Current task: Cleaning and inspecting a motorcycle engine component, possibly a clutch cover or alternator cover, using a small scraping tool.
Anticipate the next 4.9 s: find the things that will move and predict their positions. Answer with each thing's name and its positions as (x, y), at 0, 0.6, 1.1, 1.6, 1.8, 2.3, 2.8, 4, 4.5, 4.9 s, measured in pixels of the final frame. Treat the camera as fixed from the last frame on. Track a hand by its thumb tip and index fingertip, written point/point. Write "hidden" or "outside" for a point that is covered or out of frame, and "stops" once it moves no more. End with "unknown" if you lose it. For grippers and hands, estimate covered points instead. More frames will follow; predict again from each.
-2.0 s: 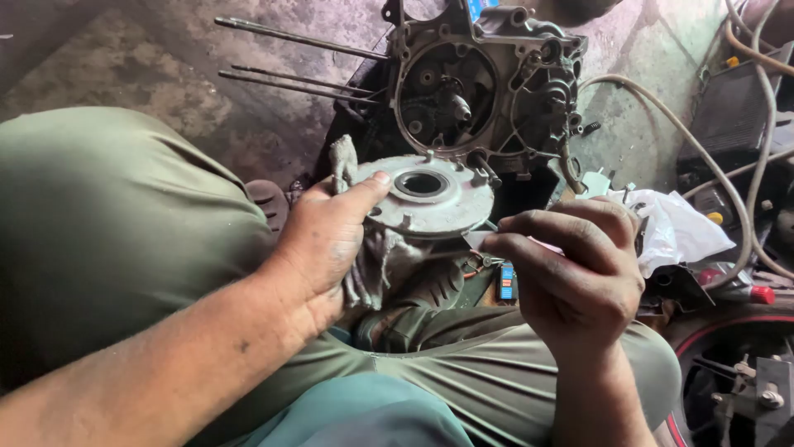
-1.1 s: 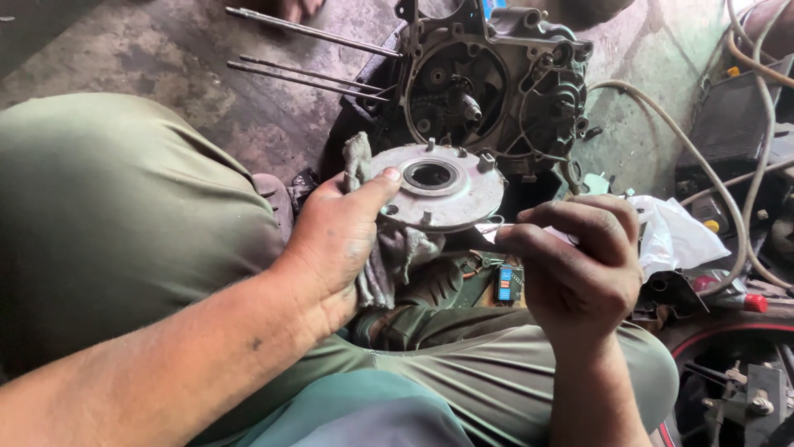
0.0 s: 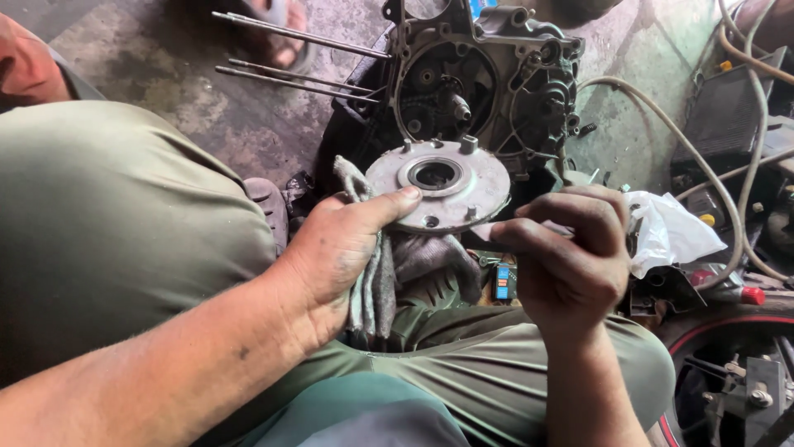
round silver metal cover plate: (437, 186) (441, 182) (459, 194) (467, 206) (459, 201) (455, 199) (458, 204) (420, 182) (497, 232) (440, 261)
dirty grey rag: (391, 273) (393, 270) (389, 277) (390, 281) (387, 276) (382, 275) (384, 277) (356, 262) (378, 289) (351, 301)
small metal scraper blade: (491, 231) (506, 226) (532, 234) (565, 224) (544, 236) (536, 238) (577, 211) hidden hidden hidden
left hand: (411, 190)/(435, 202) (417, 190)/(444, 198) (425, 201)/(451, 217) (425, 203)/(448, 217) (421, 199)/(445, 211) (419, 199)/(447, 206) (417, 201)/(440, 211) (377, 177)/(406, 188) (420, 195)/(434, 255) (424, 211)/(442, 221)
right hand: (503, 236)/(499, 222) (524, 235)/(517, 220) (539, 240)/(548, 227) (573, 231)/(582, 217) (549, 237)/(560, 230) (539, 242)/(547, 234) (580, 209)/(603, 207) (551, 324)/(541, 277) (566, 255)/(566, 234) (526, 254)/(553, 206)

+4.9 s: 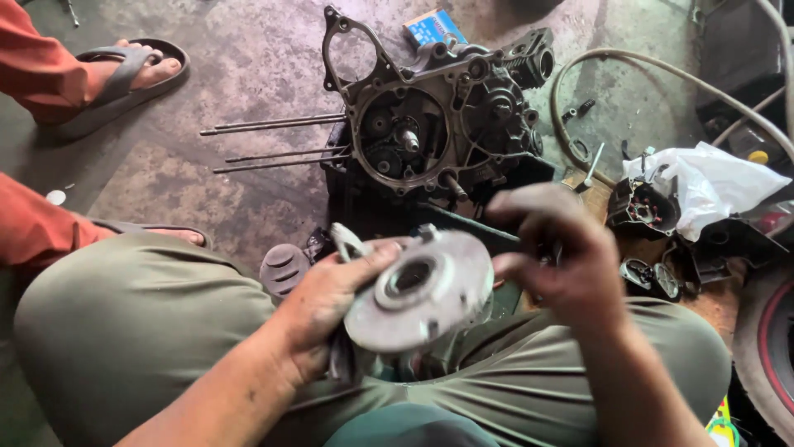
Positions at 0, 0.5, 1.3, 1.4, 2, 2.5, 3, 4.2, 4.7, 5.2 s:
round silver metal cover plate: (418, 289) (422, 252) (434, 239) (436, 238) (437, 240) (483, 273) (465, 270) (449, 277) (439, 279) (436, 274)
dirty grey rag: (344, 348) (354, 327) (367, 310) (369, 311) (376, 312) (393, 286) hidden (408, 324) stops
small metal scraper blade: hidden (524, 243) (515, 237) (516, 236) (503, 253) hidden hidden (513, 277) (499, 283) hidden
left hand: (388, 249)/(413, 251) (390, 232)/(418, 249) (400, 216)/(426, 228) (397, 216)/(420, 231) (399, 227)/(431, 241) (450, 306)/(433, 240) (437, 305)/(465, 249) (418, 311)/(454, 261) (415, 316)/(448, 268) (419, 290)/(434, 272)
right hand: (489, 262)/(501, 210) (543, 240)/(542, 224) (532, 228)/(530, 216) (535, 225)/(531, 214) (514, 244)/(511, 232) (559, 257)/(566, 246) (540, 264)/(538, 240) (518, 274)/(518, 257) (503, 280)/(501, 264) (479, 291)/(469, 278)

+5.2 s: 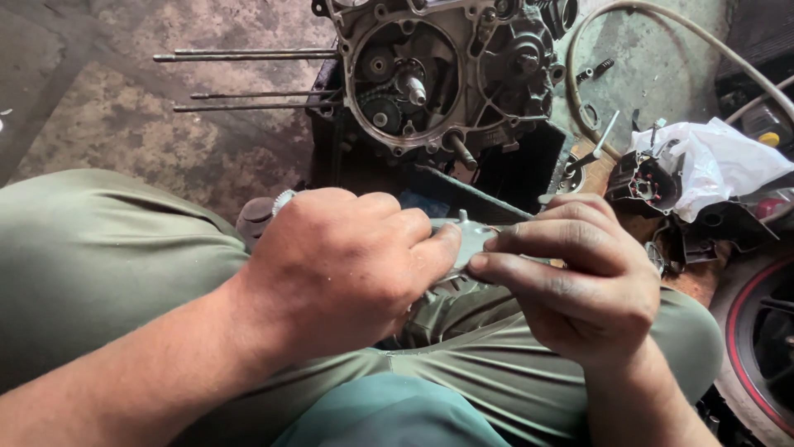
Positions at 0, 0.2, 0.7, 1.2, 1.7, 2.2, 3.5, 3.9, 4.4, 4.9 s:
round silver metal cover plate: (444, 247) (443, 243) (461, 244) (453, 249) (441, 230) (454, 240) (447, 241) (441, 244) (485, 253) (485, 240)
dirty grey rag: (411, 302) (412, 300) (413, 297) (413, 295) (404, 275) (405, 293) (422, 293) (422, 288) (409, 256) (410, 268)
small metal scraper blade: hidden hidden hidden (521, 259) hidden hidden hidden hidden (576, 262) (581, 266)
left hand: (423, 263)/(442, 245) (428, 260)/(438, 239) (424, 269)/(457, 228) (421, 288)/(457, 232) (411, 256)/(437, 214) (412, 278)/(452, 230) (429, 256)/(429, 251) (419, 258)/(408, 261) (435, 281)/(447, 234) (426, 276)/(462, 212)
right hand: (492, 270)/(484, 255) (489, 276)/(470, 256) (530, 269)/(553, 214) (504, 253)/(520, 240) (509, 356)/(505, 284) (521, 248)/(516, 225) (470, 279)/(460, 242) (478, 279)/(468, 241) (538, 260)/(565, 225) (561, 267)/(578, 224)

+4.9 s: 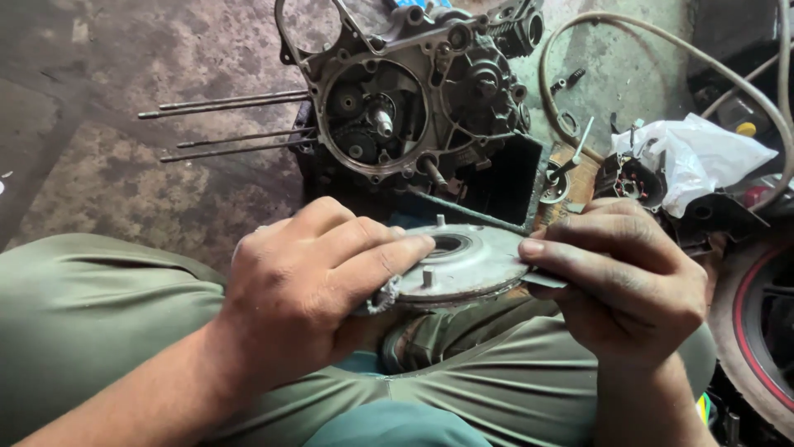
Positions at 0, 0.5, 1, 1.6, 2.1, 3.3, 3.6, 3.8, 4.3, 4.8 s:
dirty grey rag: (382, 296) (388, 289) (383, 298) (386, 299) (397, 295) (413, 283) (405, 285) stops
small metal scraper blade: (543, 279) (560, 258) (554, 258) (549, 263) (536, 266) (545, 255) (547, 252) (536, 251) (535, 252) (528, 255)
left hand: (399, 302)/(426, 238) (394, 298)/(419, 234) (403, 299)/(421, 236) (405, 296)/(424, 233) (378, 277)/(419, 229) (387, 280)/(410, 237) (390, 285)/(416, 236) (388, 296)/(417, 234) (393, 301)/(421, 233) (396, 289)/(416, 231)
right hand: (526, 282)/(536, 240) (552, 259)/(577, 227) (549, 252)/(568, 232) (545, 252)/(560, 237) (533, 257)/(549, 241) (468, 295)/(457, 279) (533, 242)/(555, 224) (530, 246)/(543, 225) (528, 246)/(539, 225) (526, 242)/(536, 234)

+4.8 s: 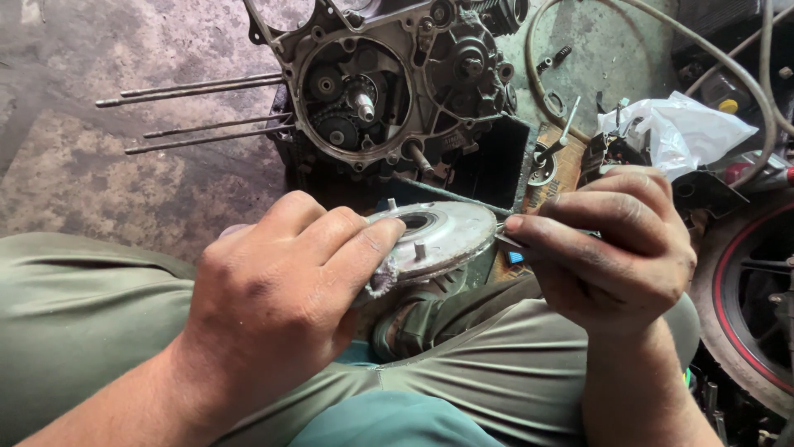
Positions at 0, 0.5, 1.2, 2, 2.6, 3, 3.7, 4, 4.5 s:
round silver metal cover plate: (429, 238) (431, 242) (434, 239) (432, 243) (425, 242) (422, 244) (409, 252) stops
dirty grey rag: (381, 279) (389, 283) (402, 272) (395, 285) (395, 281) (396, 281) (396, 286) (402, 279) (398, 276)
small metal scraper blade: (511, 241) (494, 264) (506, 249) (517, 235) (500, 250) (500, 252) (493, 248) (489, 246) (484, 243)
left hand: (373, 283)/(391, 220) (377, 282)/(394, 225) (381, 276)/(393, 225) (382, 290)/(394, 235) (380, 287)/(392, 227) (364, 290)/(388, 228) (361, 286)/(369, 259) (365, 289)/(367, 274) (356, 285)/(363, 270)
right hand: (509, 227)/(519, 219) (488, 256)/(498, 240) (456, 291)/(451, 287) (516, 227)/(534, 209) (502, 247)/(511, 229) (502, 243)/(507, 231) (480, 244)/(485, 234) (442, 277)/(437, 262) (491, 235)/(488, 221)

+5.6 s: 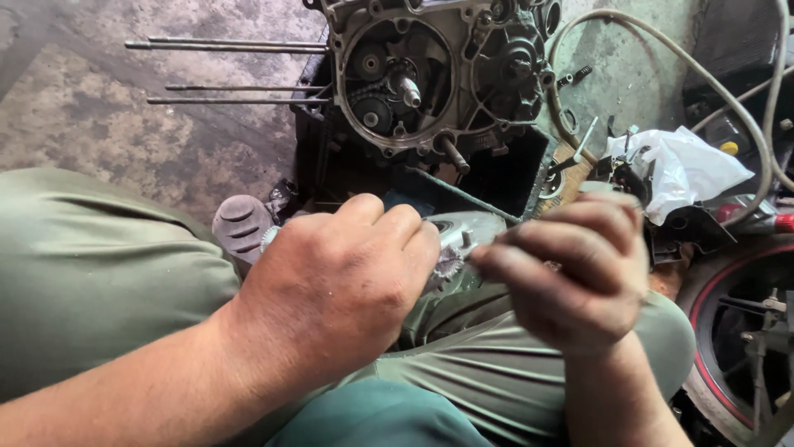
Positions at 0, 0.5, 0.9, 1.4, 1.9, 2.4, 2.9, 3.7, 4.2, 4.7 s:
round silver metal cover plate: (454, 238) (453, 237) (454, 238) (491, 269) (483, 253) (472, 243) (455, 233) (432, 230) (427, 220) (412, 217)
dirty grey rag: (447, 262) (445, 261) (441, 263) (418, 279) (408, 273) (420, 275) (419, 276) (416, 278) (425, 295) (420, 309)
small metal scraper blade: hidden (512, 243) hidden hidden hidden hidden hidden (511, 259) (479, 267) (476, 268)
left hand: (402, 274)/(404, 261) (402, 269)/(407, 254) (402, 261)/(406, 250) (431, 302)/(460, 246) (411, 298)/(449, 233) (412, 282)/(454, 216) (395, 266)/(428, 209) (403, 256)/(417, 239) (413, 264)/(427, 229) (406, 272)/(422, 235)
right hand: (481, 264)/(479, 256) (515, 228)/(519, 220) (533, 240)/(523, 224) (527, 259)/(542, 231) (537, 247)/(557, 180) (508, 259)/(523, 190) (493, 263)/(504, 181) (535, 251)/(557, 242) (494, 274)/(500, 257) (511, 271)/(492, 257)

